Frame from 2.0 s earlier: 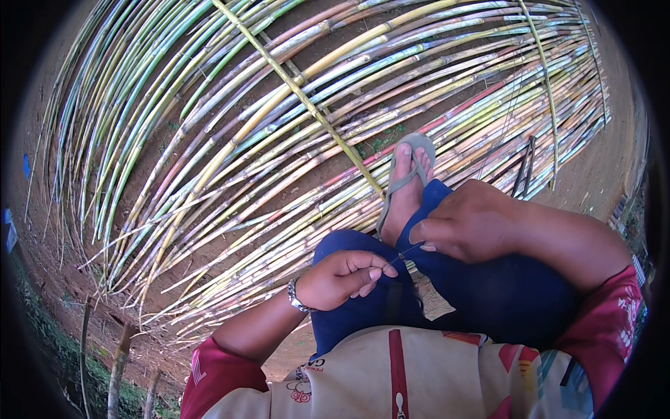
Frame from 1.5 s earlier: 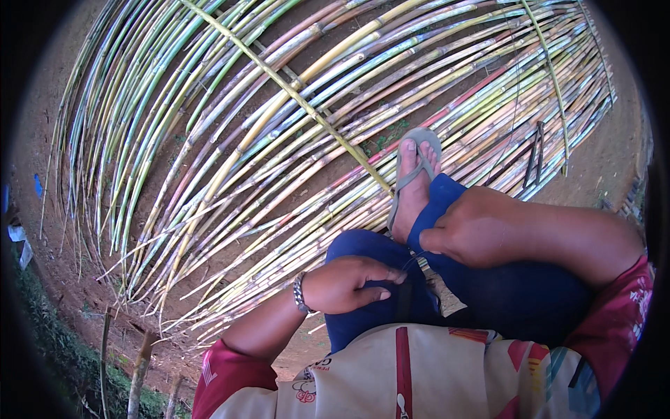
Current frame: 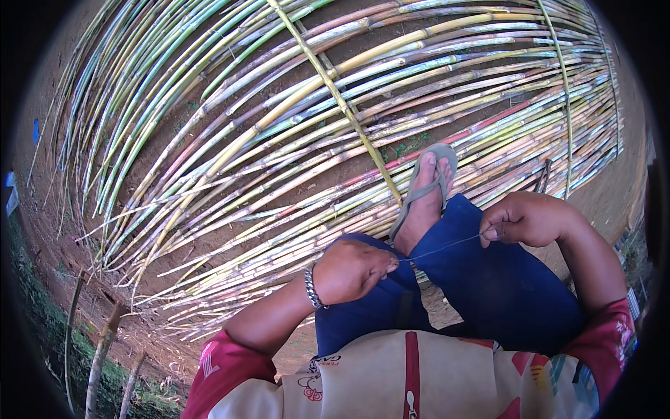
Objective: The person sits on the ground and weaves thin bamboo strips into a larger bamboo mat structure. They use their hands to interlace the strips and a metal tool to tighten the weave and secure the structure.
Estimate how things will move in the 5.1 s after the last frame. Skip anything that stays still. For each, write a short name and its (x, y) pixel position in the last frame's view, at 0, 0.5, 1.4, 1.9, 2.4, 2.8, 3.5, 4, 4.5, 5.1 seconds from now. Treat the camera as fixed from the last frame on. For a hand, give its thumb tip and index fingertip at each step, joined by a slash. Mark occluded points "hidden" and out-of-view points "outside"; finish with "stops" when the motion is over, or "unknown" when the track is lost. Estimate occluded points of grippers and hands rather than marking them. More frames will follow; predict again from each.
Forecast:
thin metal tie wire: (442, 248) (420, 237) (418, 201) (403, 156) (398, 147) (403, 151) (406, 141) hidden hidden hidden
left hand: (383, 263)/(390, 262) (409, 237)/(413, 247) (395, 209)/(397, 204) (377, 184)/(360, 154) (383, 166)/(362, 145) (387, 165)/(366, 145) (386, 165)/(365, 142) (385, 165)/(362, 141) (384, 165)/(365, 140) (379, 162)/(366, 140)
right hand: (487, 238)/(483, 244) (442, 239)/(438, 233) (438, 206)/(432, 201) (423, 157)/(423, 156) (404, 146)/(403, 143) (407, 142)/(408, 140) (408, 136)/(409, 141) (404, 141)/(406, 139) (400, 138)/(406, 136) (414, 139)/(406, 132)

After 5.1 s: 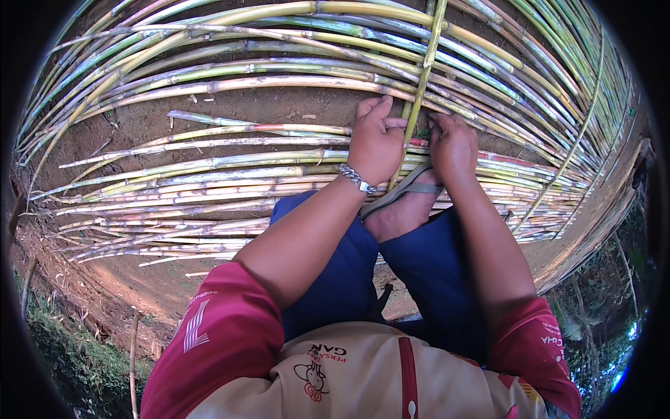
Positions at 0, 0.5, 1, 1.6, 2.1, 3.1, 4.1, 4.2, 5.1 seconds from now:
left hand: (392, 129)/(388, 98) (390, 122)/(387, 98) (389, 118)/(388, 99) (388, 115)/(387, 99) (393, 112)/(388, 108) (386, 114)/(380, 114) (387, 109)/(384, 114) (386, 109)/(383, 114) (384, 108)/(375, 108)
right hand: (435, 129)/(430, 117) (423, 122)/(418, 111) (430, 132)/(422, 106) (421, 124)/(414, 108) (420, 123)/(410, 111) (420, 124)/(413, 121) (421, 121)/(423, 123) (420, 120)/(424, 122) (420, 123)/(416, 120)

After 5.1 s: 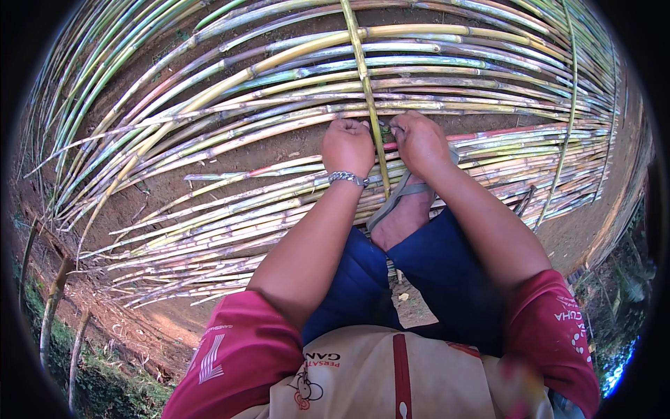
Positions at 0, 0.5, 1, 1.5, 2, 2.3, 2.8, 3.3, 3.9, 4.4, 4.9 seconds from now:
thin reddish bamboo pole: (388, 147) (388, 147) (388, 149) (385, 150) (385, 160) (384, 161) (383, 153) stops
left hand: (361, 126)/(354, 128) (360, 134)/(360, 130) (365, 148)/(363, 137) (362, 145)/(362, 136) (369, 156)/(364, 151) (360, 157)/(364, 153) (365, 157)/(366, 153) (362, 155)/(364, 142) (362, 149)/(363, 135) stops
right hand: (397, 129)/(393, 126) (397, 131)/(386, 123) (395, 137)/(387, 132) (397, 142)/(387, 132) (399, 151)/(395, 149) (400, 158)/(396, 156) (405, 152)/(400, 150) (387, 156)/(396, 155) (401, 165)/(396, 146) stops

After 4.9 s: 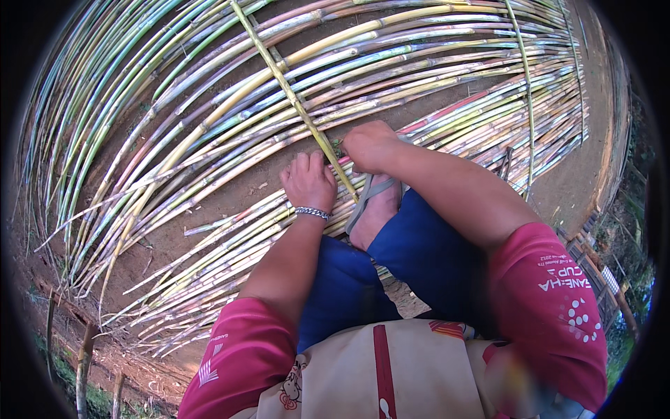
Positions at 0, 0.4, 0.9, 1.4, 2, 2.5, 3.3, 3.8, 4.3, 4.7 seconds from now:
thin metal tie wire: hidden hidden hidden hidden (345, 176) (345, 194) (340, 167) (336, 163) (341, 168) (362, 169)
left hand: (322, 167)/(319, 155) (321, 163)/(315, 146) (320, 163)/(314, 146) (315, 166)/(317, 162) (329, 163)/(324, 168) (341, 174)/(335, 167) (332, 174)/(334, 169) (321, 158)/(325, 166) (330, 135)/(325, 98) (335, 147)/(335, 99)
right hand: (360, 167)/(356, 155) (350, 166)/(355, 153) (348, 157)/(353, 145) (357, 162)/(349, 155) (350, 178)/(349, 175) (352, 206)/(351, 199) (344, 164)/(349, 160) (353, 171)/(349, 165) (343, 164)/(348, 161) (345, 159)/(351, 165)

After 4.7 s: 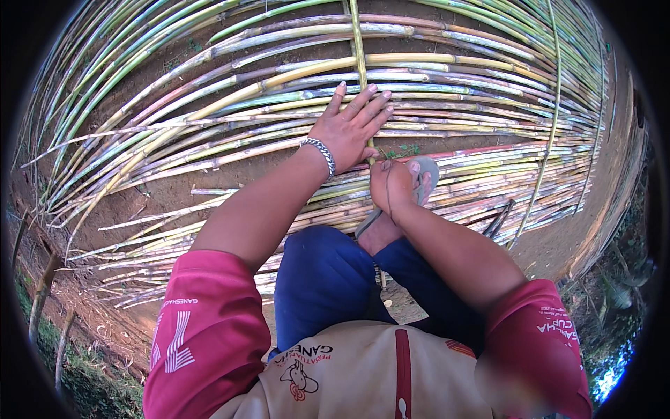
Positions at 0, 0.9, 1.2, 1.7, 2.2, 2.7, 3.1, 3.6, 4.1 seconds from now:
thin metal tie wire: (386, 180) (373, 185) (374, 184) (379, 180) (413, 197) (384, 176) (375, 169) hidden hidden
right hand: (375, 166)/(376, 173) (386, 175)/(373, 165) (385, 172)/(380, 164) (382, 165)/(382, 160) (380, 161)/(381, 155) (371, 163)/(372, 154) (376, 157)/(376, 163) (496, 209)/(501, 206) (486, 227)/(504, 222)

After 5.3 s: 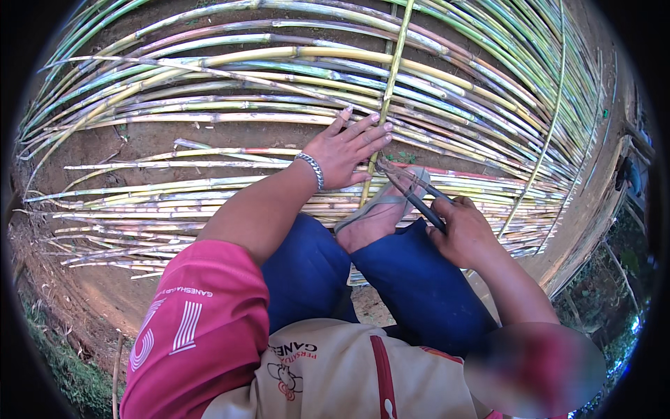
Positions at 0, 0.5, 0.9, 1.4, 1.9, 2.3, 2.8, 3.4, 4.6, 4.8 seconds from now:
metal pincers with dark handles: (410, 189) (405, 184) (412, 198) (429, 199) (435, 197) (429, 191) (431, 193) (438, 182) stops
pale cream bamboo pole: (314, 120) (314, 120) (314, 120) (325, 123) (305, 121) (256, 122) (257, 141) (294, 142) (274, 150) (274, 150)
right hand: (433, 232)/(438, 217) (431, 224)/(434, 214) (428, 221)/(428, 214) (429, 221)/(426, 212) (431, 219)/(426, 206) (431, 222)/(425, 211) (428, 223)/(423, 210) (426, 226)/(421, 215) stops

